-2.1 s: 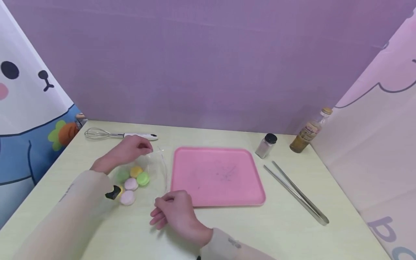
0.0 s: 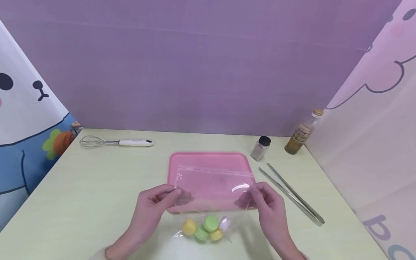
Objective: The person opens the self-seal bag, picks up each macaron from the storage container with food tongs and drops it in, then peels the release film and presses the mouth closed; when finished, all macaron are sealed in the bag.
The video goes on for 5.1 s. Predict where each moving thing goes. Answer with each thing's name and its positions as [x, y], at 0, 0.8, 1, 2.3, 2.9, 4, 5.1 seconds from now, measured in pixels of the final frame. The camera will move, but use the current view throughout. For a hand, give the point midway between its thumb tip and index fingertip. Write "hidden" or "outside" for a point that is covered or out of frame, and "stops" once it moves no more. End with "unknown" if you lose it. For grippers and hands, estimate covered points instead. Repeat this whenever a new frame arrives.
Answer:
clear self-seal bag of macarons: [210, 205] [210, 207] [209, 208] [200, 220] [199, 220] [198, 221] [198, 223]
left hand: [181, 192] [181, 195] [182, 196] [184, 201] [185, 201] [187, 201] [188, 204]
right hand: [247, 189] [258, 177] [233, 177] [180, 182] [181, 184] [182, 183] [184, 182]

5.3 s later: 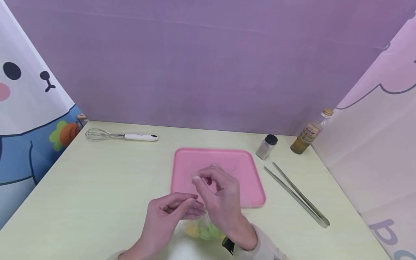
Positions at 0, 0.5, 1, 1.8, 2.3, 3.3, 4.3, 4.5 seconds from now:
clear self-seal bag of macarons: [203, 221] [205, 220] [210, 214] [214, 208] [214, 209] [216, 207] [217, 211] [217, 212]
thin translucent release film strip: hidden hidden [224, 175] [234, 165] [254, 154] [283, 159] [293, 172] [288, 182]
right hand: [192, 178] [195, 177] [204, 170] [234, 147] [263, 129] [317, 114] [290, 132] [276, 148]

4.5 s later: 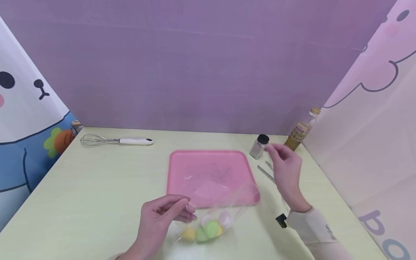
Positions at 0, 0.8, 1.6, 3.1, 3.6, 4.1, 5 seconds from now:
clear self-seal bag of macarons: [211, 208] [211, 207] [209, 205] [202, 202] [201, 199] stops
thin translucent release film strip: [278, 177] [270, 203] stops
left hand: [187, 203] [187, 203] [184, 200] [174, 186] [173, 180] [172, 179] [169, 175]
right hand: [267, 146] [265, 177] [270, 173] [232, 179] [233, 179] [235, 175] [235, 171]

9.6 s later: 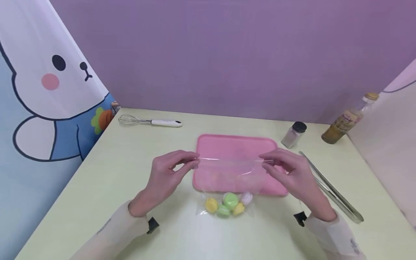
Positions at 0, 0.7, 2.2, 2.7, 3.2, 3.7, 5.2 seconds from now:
left hand: [197, 163] [200, 161] [211, 168] [223, 169] [222, 171] [211, 173] [195, 175]
right hand: [263, 164] [262, 165] [249, 167] [231, 168] [232, 171] [250, 174] [264, 178]

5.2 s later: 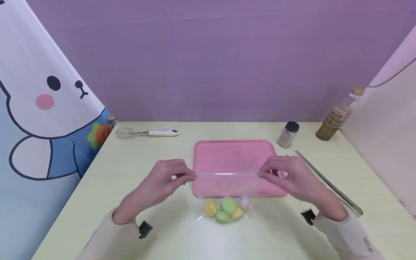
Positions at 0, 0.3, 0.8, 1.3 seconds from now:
clear self-seal bag of macarons: [226, 196] [225, 196] [203, 192] [170, 195]
left hand: [193, 180] [190, 183] [165, 176] [132, 181]
right hand: [260, 177] [261, 180] [240, 178] [206, 182]

